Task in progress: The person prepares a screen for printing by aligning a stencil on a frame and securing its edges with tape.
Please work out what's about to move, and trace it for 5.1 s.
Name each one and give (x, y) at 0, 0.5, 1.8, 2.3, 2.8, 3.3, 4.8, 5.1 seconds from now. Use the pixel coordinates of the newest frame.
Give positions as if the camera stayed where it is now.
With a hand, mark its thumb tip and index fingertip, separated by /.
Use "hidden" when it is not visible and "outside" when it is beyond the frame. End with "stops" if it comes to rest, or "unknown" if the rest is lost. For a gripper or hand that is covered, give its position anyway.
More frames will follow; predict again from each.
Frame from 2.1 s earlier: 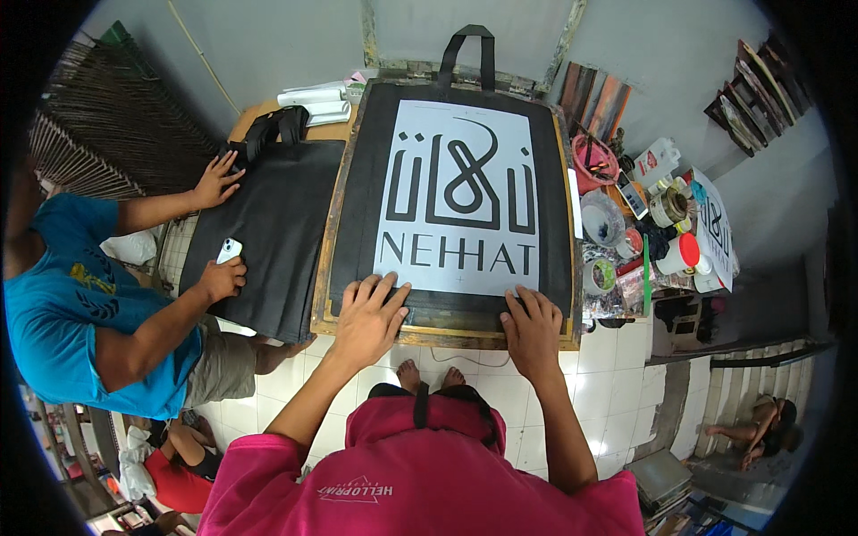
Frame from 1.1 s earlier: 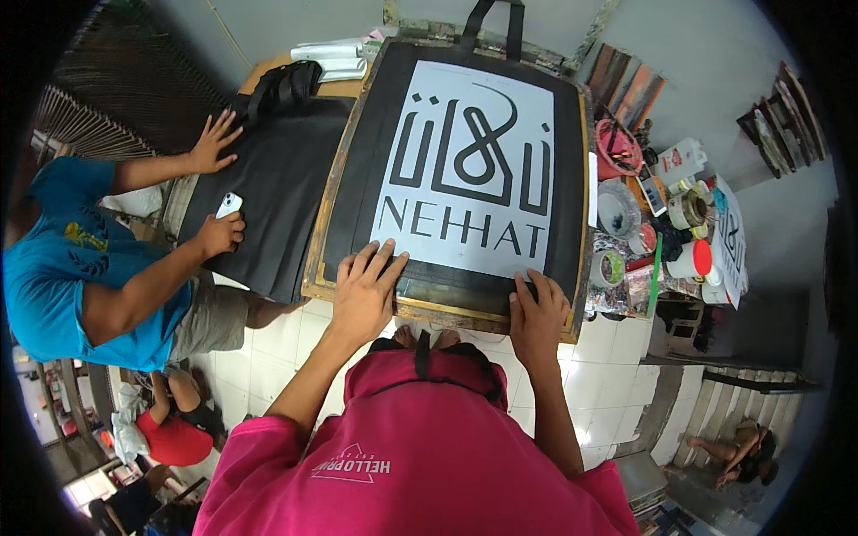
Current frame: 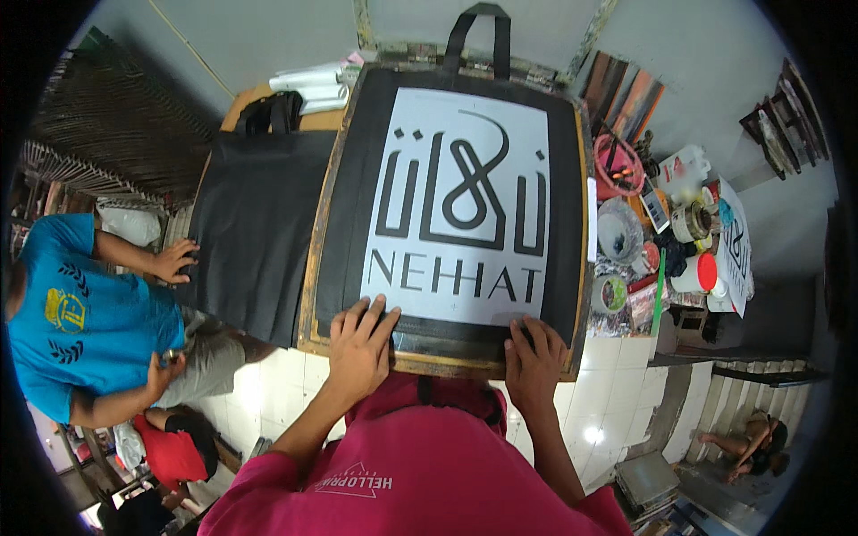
left hand: (383, 341)/(397, 309) (384, 340)/(396, 310) (381, 329)/(392, 303) (384, 325)/(393, 300) (390, 325)/(398, 298) stops
right hand: (509, 344)/(514, 325) (509, 342)/(514, 325) (506, 335)/(511, 318) (507, 330)/(512, 314) (510, 328)/(516, 311) (507, 324)/(515, 312) (453, 297)/(491, 286) (453, 299)/(488, 281)

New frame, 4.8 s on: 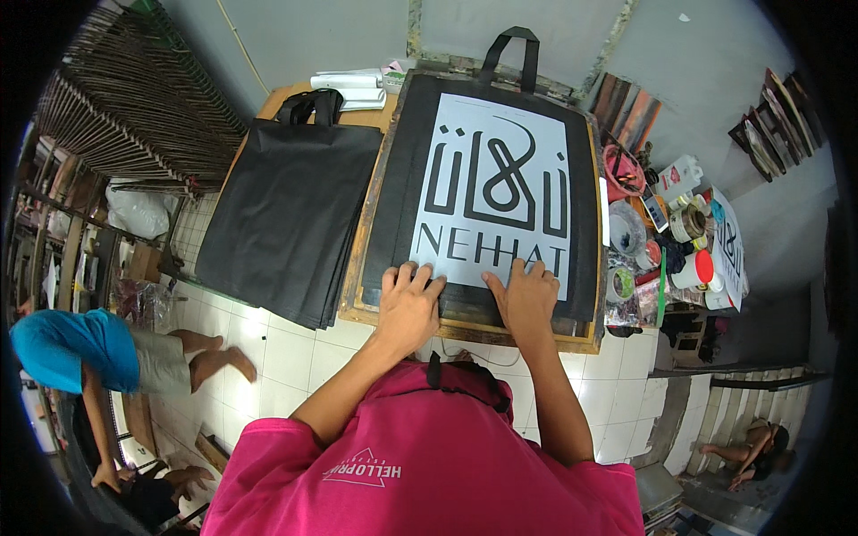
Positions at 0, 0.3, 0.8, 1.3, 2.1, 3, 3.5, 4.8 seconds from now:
left hand: (432, 299)/(442, 276) (434, 298)/(443, 277) (438, 292)/(438, 278) (505, 278)/(509, 264) (465, 304)/(461, 294) (470, 321)/(466, 310) (469, 315)/(464, 304) (451, 297)/(444, 275)
right hand: (488, 274)/(520, 267) (487, 277)/(517, 261) (483, 281)/(507, 248) stops

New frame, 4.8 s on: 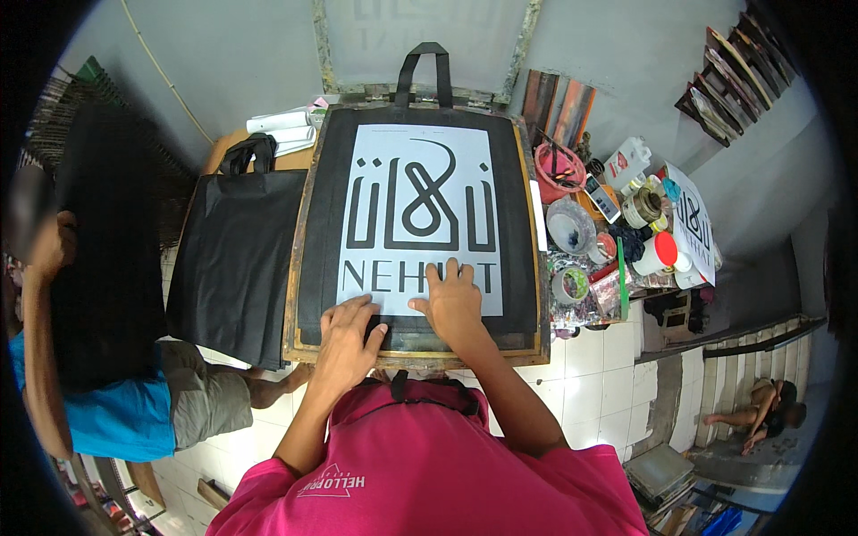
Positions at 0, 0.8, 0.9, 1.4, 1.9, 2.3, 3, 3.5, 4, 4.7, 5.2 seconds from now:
left hand: (381, 329)/(374, 308) (375, 274)/(354, 247) (372, 269)/(349, 244) (350, 333)/(340, 309) (383, 346)/(353, 306) stops
right hand: (411, 305)/(432, 271) (414, 305)/(436, 269) (414, 304)/(436, 268) (415, 304)/(436, 266) (416, 303)/(437, 266) (468, 295)/(482, 271) (488, 304)/(495, 283) stops

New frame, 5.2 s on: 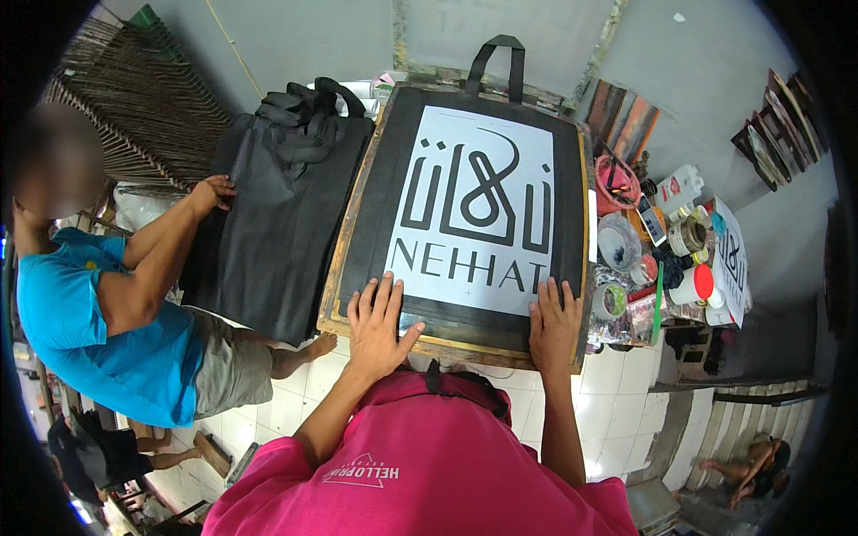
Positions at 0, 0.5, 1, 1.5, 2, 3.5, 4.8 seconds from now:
white paper stencil with black NEHHAT logo: (477, 202) (477, 204) (479, 205) (479, 204) (479, 203) (478, 201) (479, 232)
left hand: (421, 325)/(397, 283) (416, 327)/(394, 282) (415, 326)/(392, 283) (416, 326)/(393, 282) (415, 326)/(393, 283) (416, 327)/(394, 283) (388, 315)/(383, 284)

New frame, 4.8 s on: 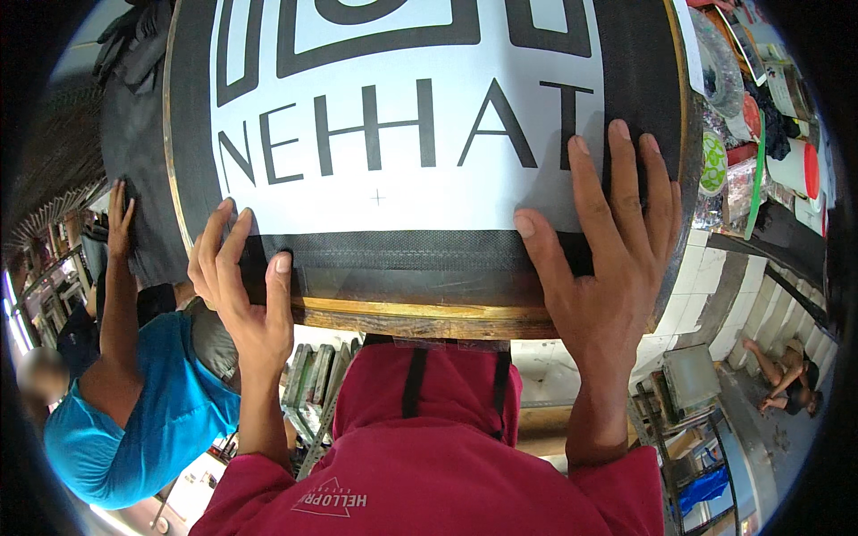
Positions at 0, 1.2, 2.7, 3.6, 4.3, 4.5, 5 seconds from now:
white paper stencil with black NEHHAT logo: (395, 33) (393, 37) (384, 24) (347, 35) (375, 28) (357, 32) (388, 31)
left hand: (280, 256)/(247, 213) (278, 257)/(246, 214) (316, 274)/(283, 212) (300, 279)/(287, 225) (301, 276)/(288, 223) (305, 277)/(292, 223) (312, 275)/(296, 222)

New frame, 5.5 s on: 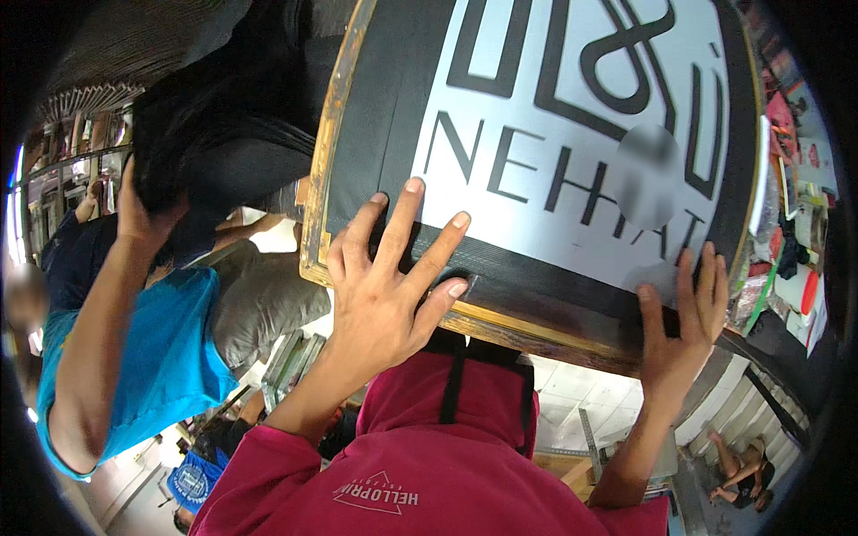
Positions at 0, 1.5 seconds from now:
white paper stencil with black NEHHAT logo: (599, 113) (604, 68)
left hand: (453, 281)/(460, 226) (508, 190)/(492, 169)
right hand: (647, 293)/(682, 254) (587, 241)/(615, 176)

